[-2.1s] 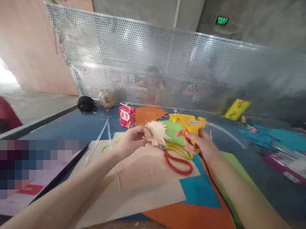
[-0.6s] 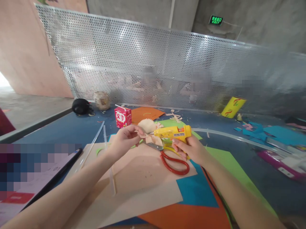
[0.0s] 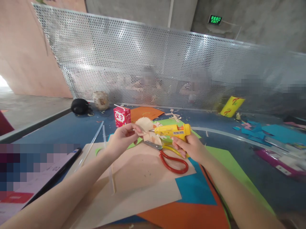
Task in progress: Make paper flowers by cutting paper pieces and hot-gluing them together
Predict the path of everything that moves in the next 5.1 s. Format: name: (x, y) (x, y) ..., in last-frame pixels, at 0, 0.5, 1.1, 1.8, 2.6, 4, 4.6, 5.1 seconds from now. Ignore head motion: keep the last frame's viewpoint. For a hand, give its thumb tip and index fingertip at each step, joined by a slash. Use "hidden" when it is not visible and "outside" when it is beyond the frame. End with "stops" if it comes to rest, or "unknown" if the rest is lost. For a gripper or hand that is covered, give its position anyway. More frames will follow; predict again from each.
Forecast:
yellow hot glue gun: (175, 131) (174, 132) (175, 130) (188, 132) (189, 135) stops
round serrated paper flower with green center: (144, 126) (146, 127) (145, 127) (147, 130) (151, 137) (151, 144) stops
left hand: (142, 134)/(141, 134) (142, 137)/(141, 135) (142, 135)/(141, 134) (146, 134)/(144, 127) (152, 140)/(148, 129) (156, 146)/(154, 144) (156, 147)/(154, 145) (156, 144)/(154, 143)
right hand: (172, 137)/(177, 146) (170, 139)/(178, 148) (172, 136)/(173, 144) (186, 130)/(186, 134) (153, 148)/(155, 147) (160, 147)/(161, 149) stops

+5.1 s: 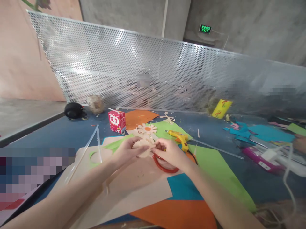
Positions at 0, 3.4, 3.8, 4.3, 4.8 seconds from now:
round serrated paper flower with green center: (143, 146) (166, 131) (167, 130) (169, 128) (158, 137)
left hand: (149, 146)/(148, 145) (144, 128)/(142, 126) (144, 121)/(143, 120) (146, 127)/(141, 124) (160, 137)/(156, 136)
right hand: (152, 150)/(154, 151) (172, 132)/(172, 131) (172, 132)/(172, 131) (175, 130)/(174, 130) (162, 139)/(162, 137)

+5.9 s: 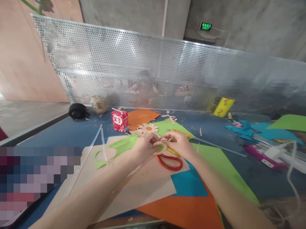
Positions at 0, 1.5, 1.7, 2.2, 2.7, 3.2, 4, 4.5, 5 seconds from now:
round serrated paper flower with green center: (159, 146) (160, 147) (160, 147) (159, 149) (161, 154) (166, 159) (163, 153) (161, 151) (160, 151)
left hand: (159, 146)/(158, 144) (161, 145)/(158, 137) (161, 144)/(157, 136) (161, 147)/(160, 137) (163, 149)/(162, 140) (172, 161)/(169, 152) (166, 151)/(164, 150) (164, 148)/(156, 156) (163, 146)/(160, 152)
right hand: (162, 140)/(161, 140) (163, 142)/(161, 137) (164, 138)/(162, 136) (164, 139)/(161, 138) (161, 144)/(160, 144) (169, 159)/(169, 158) (168, 141)/(166, 140) (165, 140)/(163, 141) (165, 144)/(163, 140)

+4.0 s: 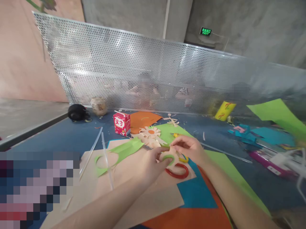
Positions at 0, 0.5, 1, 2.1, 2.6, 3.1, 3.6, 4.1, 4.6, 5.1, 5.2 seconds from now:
round serrated paper flower with green center: (168, 159) (167, 158) (166, 157) (166, 156) (167, 157) (167, 157) (165, 155) (167, 153) (170, 155) stops
left hand: (171, 157)/(169, 156) (169, 154)/(161, 163) (169, 152)/(165, 158) (169, 151)/(166, 152) (170, 154)/(167, 155) (170, 154)/(166, 156) (168, 151)/(163, 152) (167, 148)/(164, 150) (170, 154)/(164, 157) (167, 149)/(163, 155) (167, 148)/(163, 154)
right hand: (173, 146)/(171, 146) (171, 146)/(169, 147) (170, 150)/(168, 145) (170, 149)/(168, 144) (170, 144)/(170, 146) (170, 145)/(170, 146) (169, 150)/(168, 149) (170, 149)/(172, 151) (170, 147)/(171, 149) (169, 152)/(171, 154) (169, 153)/(172, 154)

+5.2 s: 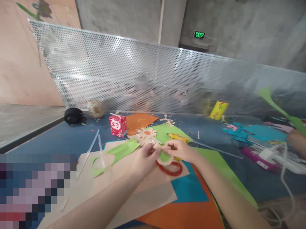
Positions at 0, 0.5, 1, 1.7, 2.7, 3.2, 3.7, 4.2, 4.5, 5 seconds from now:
round serrated paper flower with green center: (165, 156) (166, 156) (166, 156) (165, 155) (160, 161) (160, 161) (159, 162) (160, 165) (162, 150) (165, 142)
paper daisy with orange center: (147, 132) (147, 132) (147, 132) (147, 132) (148, 132) (145, 127) (143, 134) (141, 124) stops
left hand: (161, 147)/(158, 154) (161, 145)/(159, 152) (160, 144)/(157, 149) (158, 143)/(156, 148) (148, 140)/(147, 137) (136, 126)/(132, 125) (141, 135)/(135, 127) (139, 130)/(134, 126) stops
right hand: (163, 152)/(166, 153) (164, 153)/(167, 154) (165, 152)/(166, 154) (164, 151)/(163, 153) (162, 151)/(160, 155) (163, 150)/(161, 152) (162, 156)/(160, 153) (163, 159)/(157, 154) (166, 146)/(164, 141) (169, 139)/(170, 137)

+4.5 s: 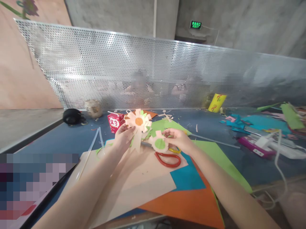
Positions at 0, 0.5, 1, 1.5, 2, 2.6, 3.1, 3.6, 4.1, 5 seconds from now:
round serrated paper flower with green center: (160, 144) (163, 136) (165, 137) (168, 138) (167, 139) (163, 163) (159, 170) (158, 170) (157, 169) (153, 168)
paper daisy with orange center: (139, 122) (140, 122) (139, 122) (141, 122) (141, 123) (144, 134) stops
green paper scrap with circular cutout: (105, 147) (105, 147) (105, 147) (105, 147) (105, 147) (105, 147) (127, 144) (127, 142) (128, 141) (123, 120)
left hand: (137, 126)/(131, 124) (137, 127)/(132, 124) (136, 127)/(131, 125) (136, 129)/(131, 125) (136, 129)/(131, 125) (136, 127)/(133, 121) (129, 141)/(125, 139) (129, 144)/(124, 143) (129, 144)/(124, 142) (120, 120)/(121, 121)
right hand: (164, 140)/(162, 136) (167, 133)/(168, 132) (167, 135)/(168, 131) (167, 134)/(167, 132) (167, 134)/(167, 133) (162, 159)/(158, 153) (161, 163)/(153, 158) (160, 162)/(153, 157) (160, 161)/(153, 155) (155, 158)/(150, 154)

